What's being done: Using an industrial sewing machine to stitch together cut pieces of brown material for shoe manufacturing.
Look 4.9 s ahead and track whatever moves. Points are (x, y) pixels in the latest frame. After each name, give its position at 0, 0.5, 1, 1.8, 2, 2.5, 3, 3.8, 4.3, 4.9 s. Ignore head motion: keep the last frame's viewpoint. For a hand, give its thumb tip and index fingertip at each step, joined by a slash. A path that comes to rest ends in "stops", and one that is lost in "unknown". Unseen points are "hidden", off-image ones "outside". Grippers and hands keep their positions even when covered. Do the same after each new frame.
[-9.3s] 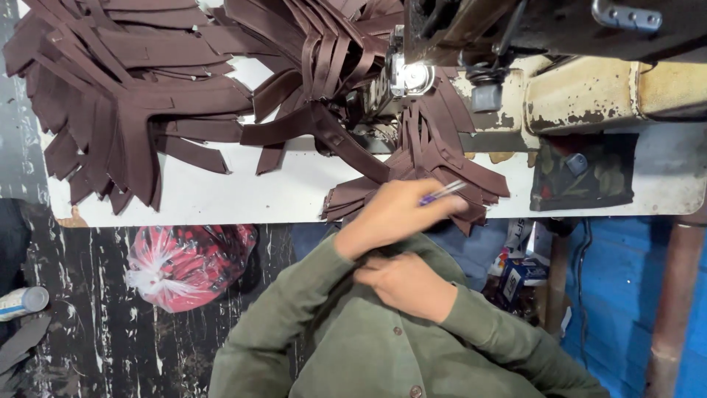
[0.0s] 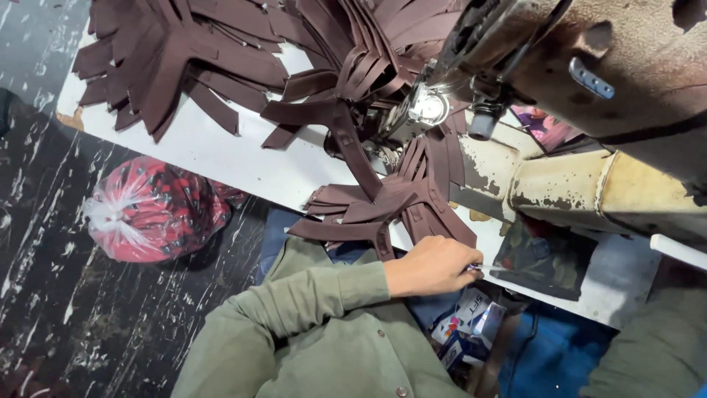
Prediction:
small purple-handled screwdriver: (482, 268) (482, 275) (491, 269) (506, 267) (512, 270) (514, 273) (513, 271) (521, 273) (480, 280) (432, 298)
left hand: (476, 278)/(472, 269) (479, 283)/(480, 276) (488, 276)/(484, 271) (501, 275)/(496, 268) (511, 277)/(502, 270) (512, 282)/(507, 275) (513, 280)/(507, 272) (519, 280)/(514, 273) (480, 293)/(464, 286) (440, 313)/(467, 294)

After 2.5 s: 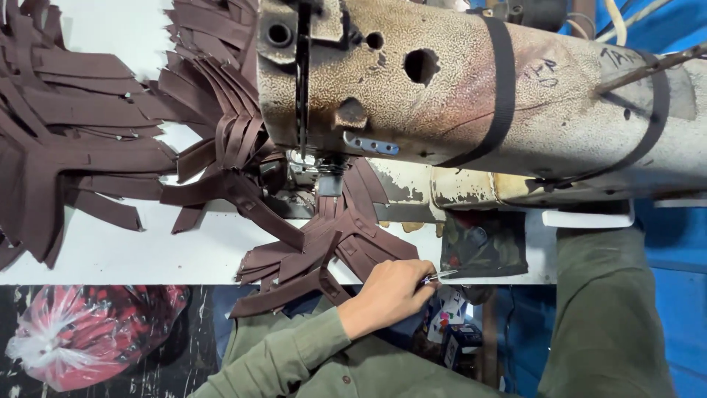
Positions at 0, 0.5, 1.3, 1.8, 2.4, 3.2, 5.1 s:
small purple-handled screwdriver: (435, 276) (434, 275) (440, 275) (401, 299) (367, 329) (379, 314) (347, 293)
left hand: (435, 287)/(431, 279) (435, 285)/(430, 277) (440, 284)/(436, 277) (403, 313)/(390, 308) (369, 350)/(391, 320) (392, 322)/(387, 311) (363, 298)/(363, 291)
right hand: (602, 183)/(602, 167) (566, 182)/(567, 166) (533, 192)/(534, 179) (534, 210)/(538, 204) (385, 324)/(380, 320) (462, 332)/(456, 338) unknown

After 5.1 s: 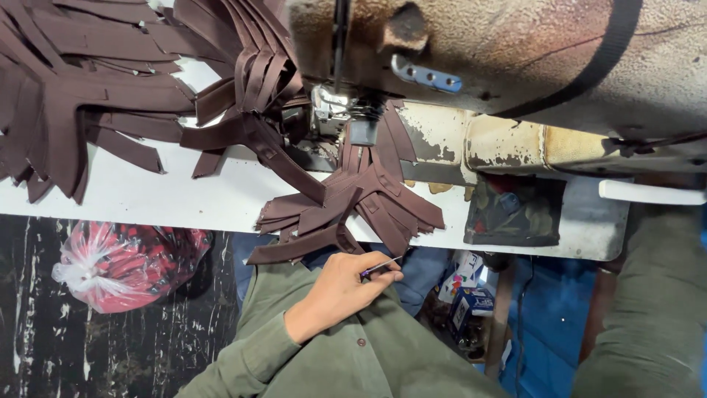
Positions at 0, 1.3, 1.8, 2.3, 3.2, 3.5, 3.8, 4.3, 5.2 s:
small purple-handled screwdriver: (378, 269) (377, 268) (366, 269) (393, 259) (241, 231) hidden hidden hidden hidden
brown Y-shaped shoe strap: (245, 128) (245, 128) (245, 128) (245, 128) (245, 128) (245, 128) (245, 128) (236, 154) (261, 169)
small metal bobbin cover plate: hidden hidden hidden hidden (330, 181) (305, 134) (320, 134) (273, 124) (273, 124)
left hand: (395, 276)/(395, 268) (390, 278)/(393, 271) (384, 276)/(384, 270) (406, 267)/(400, 260) (255, 230)/(248, 217) (230, 220)/(223, 204) (233, 215)/(229, 198) (225, 166)/(201, 129) (244, 184)/(244, 159)

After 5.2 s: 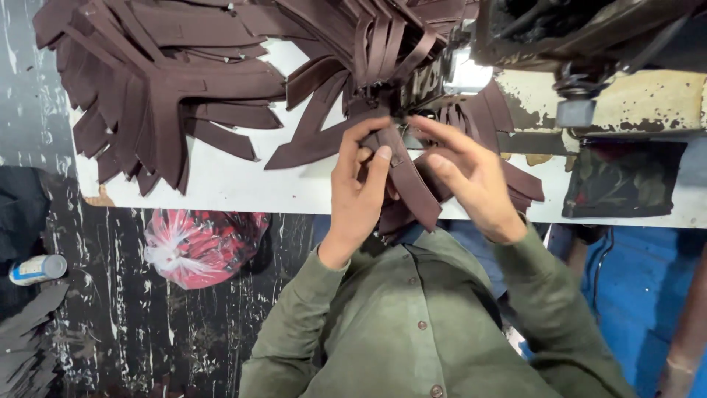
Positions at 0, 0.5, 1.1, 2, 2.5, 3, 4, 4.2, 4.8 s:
brown Y-shaped shoe strap: (380, 135) (402, 74) (397, 67) (394, 72) (393, 73) (394, 71) (401, 68) (405, 65) (431, 67)
left hand: (386, 151)/(384, 124) (419, 74)/(424, 60) (421, 79)/(421, 63) (419, 90)/(413, 77) (418, 92)/(414, 76) (419, 91)/(417, 75) (422, 86)/(422, 72) (423, 85)/(423, 71) (432, 80)/(443, 54)
right hand: (429, 157)/(420, 120) (439, 116)/(460, 77) (452, 109)/(470, 89) (453, 93)/(457, 80) (451, 96)/(457, 81) (454, 109)/(457, 82) (463, 106)/(468, 91) (466, 100)/(470, 90) (480, 107)/(472, 87)

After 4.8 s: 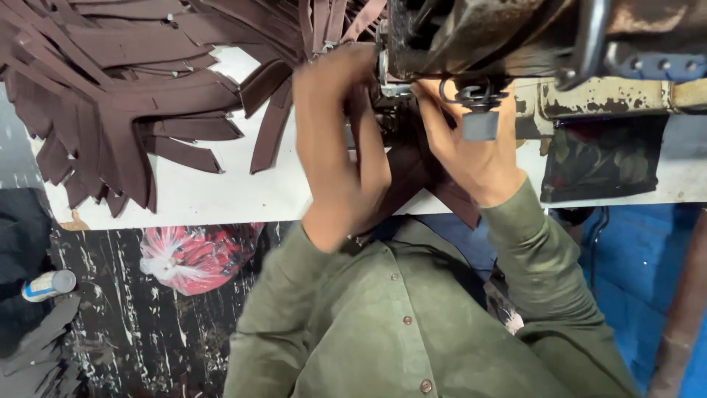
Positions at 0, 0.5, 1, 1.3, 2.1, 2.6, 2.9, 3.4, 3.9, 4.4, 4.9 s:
brown Y-shaped shoe strap: (370, 69) (390, 116) (404, 117) (400, 102) (365, 6) outside outside hidden hidden hidden hidden
brown Y-shaped shoe strap: (418, 177) (418, 177) (418, 177) (418, 177) (418, 177) (418, 177) (426, 167) (394, 172) (391, 151) (384, 101) (386, 71)
left hand: (359, 89)/(363, 63) (329, 130)/(314, 107) (382, 109)/(374, 76) (378, 95)/(375, 67) (383, 103)/(379, 73) (405, 151)/(401, 125) (398, 158)/(397, 151) (381, 119)/(369, 70) (383, 135)/(374, 95) (373, 96)/(368, 66) (393, 107)/(372, 58)
right hand: (437, 103)/(425, 83) (407, 159)/(419, 104) (409, 154)/(423, 103) (410, 131)/(420, 85) (426, 122)/(408, 85) (428, 172)/(443, 122) (440, 185)/(450, 154) (406, 193)/(405, 167) (415, 163)/(411, 132) (411, 124)/(411, 91) (410, 135)/(414, 91)

